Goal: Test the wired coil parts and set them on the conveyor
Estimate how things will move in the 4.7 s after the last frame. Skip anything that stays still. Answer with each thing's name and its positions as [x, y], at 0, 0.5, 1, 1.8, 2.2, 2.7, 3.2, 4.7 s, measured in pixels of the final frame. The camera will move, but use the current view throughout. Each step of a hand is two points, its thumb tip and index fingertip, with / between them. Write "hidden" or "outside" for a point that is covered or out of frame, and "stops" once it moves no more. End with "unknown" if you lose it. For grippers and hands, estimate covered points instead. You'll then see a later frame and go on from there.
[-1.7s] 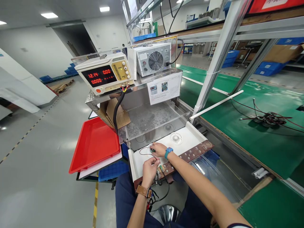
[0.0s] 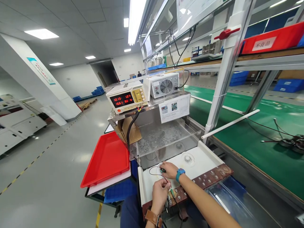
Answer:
left hand: [170, 182]/[171, 185] [170, 183]/[171, 184] [170, 182]/[171, 185] [169, 182]/[171, 183] [170, 182]/[171, 184] [170, 183]/[171, 184] [169, 183]/[171, 185] [166, 175]/[163, 173]
right hand: [163, 173]/[161, 171] [163, 172]/[161, 170] [163, 173]/[160, 169] [163, 173]/[162, 168] [163, 172]/[162, 168] [163, 172]/[162, 168] [163, 172]/[162, 168] outside

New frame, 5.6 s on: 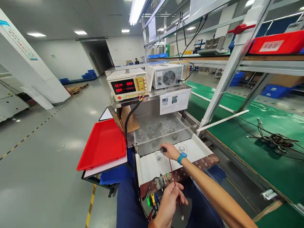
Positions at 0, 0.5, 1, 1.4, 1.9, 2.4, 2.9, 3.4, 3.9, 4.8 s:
small coil part with red and black wires: [163, 149] [158, 158] [158, 157] [159, 156] stops
left hand: [179, 183]/[183, 189] [175, 193]/[178, 202] [164, 174]/[164, 175] [162, 162]/[161, 162] [169, 167]/[167, 167] stops
right hand: [164, 153]/[160, 149] [161, 159]/[155, 160] [163, 154]/[158, 152] [159, 160]/[157, 156] stops

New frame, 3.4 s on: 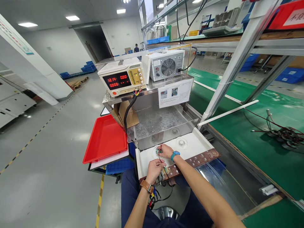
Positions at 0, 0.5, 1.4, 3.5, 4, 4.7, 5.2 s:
small coil part with red and black wires: hidden hidden hidden outside outside [288, 202] [157, 153]
right hand: [159, 154]/[157, 150] [158, 154]/[157, 150] [158, 154]/[157, 151] outside outside [288, 208]/[283, 190] [158, 152]/[160, 150]

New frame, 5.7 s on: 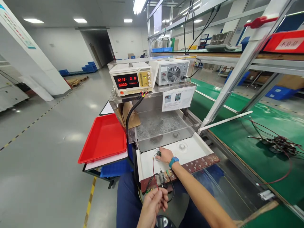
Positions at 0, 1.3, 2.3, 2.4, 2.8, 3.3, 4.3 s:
small coil part with red and black wires: [159, 153] [162, 151] [162, 151] [162, 151] [161, 151] [160, 152] [170, 146]
left hand: [161, 189]/[166, 192] [169, 164]/[166, 164] [169, 165]/[167, 164] [169, 165]/[167, 164] [168, 166]/[167, 164] [167, 166]/[166, 165] [165, 158]/[160, 156]
right hand: [156, 156]/[160, 151] [157, 156]/[159, 151] [158, 155]/[159, 151] [157, 155]/[159, 151] [157, 156]/[159, 151] [158, 156]/[158, 152] [162, 147]/[164, 144]

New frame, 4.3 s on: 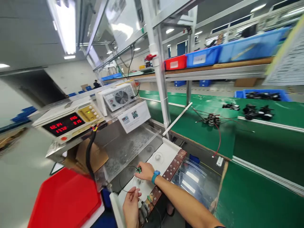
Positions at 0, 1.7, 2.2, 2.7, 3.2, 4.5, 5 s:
small coil part with red and black wires: hidden outside outside [274, 162] [142, 181] [136, 181] [138, 180]
right hand: [137, 173]/[140, 167] outside outside [263, 166]/[254, 157] [147, 183]/[142, 180] [141, 183]/[137, 181] [141, 184]/[137, 180]

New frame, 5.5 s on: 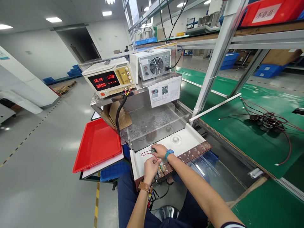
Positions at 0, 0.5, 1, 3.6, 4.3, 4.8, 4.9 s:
small coil part with red and black wires: hidden hidden hidden hidden [146, 175] [141, 151] [142, 150]
left hand: [160, 159]/[158, 163] [160, 159]/[159, 164] [160, 159]/[157, 163] [173, 150]/[171, 144] [124, 172]/[125, 178] [136, 172]/[140, 177] [141, 171]/[144, 175]
right hand: [154, 153]/[151, 148] [154, 153]/[151, 149] [154, 154]/[151, 149] outside [150, 176]/[150, 170] [150, 153]/[151, 150] [150, 153]/[151, 150]

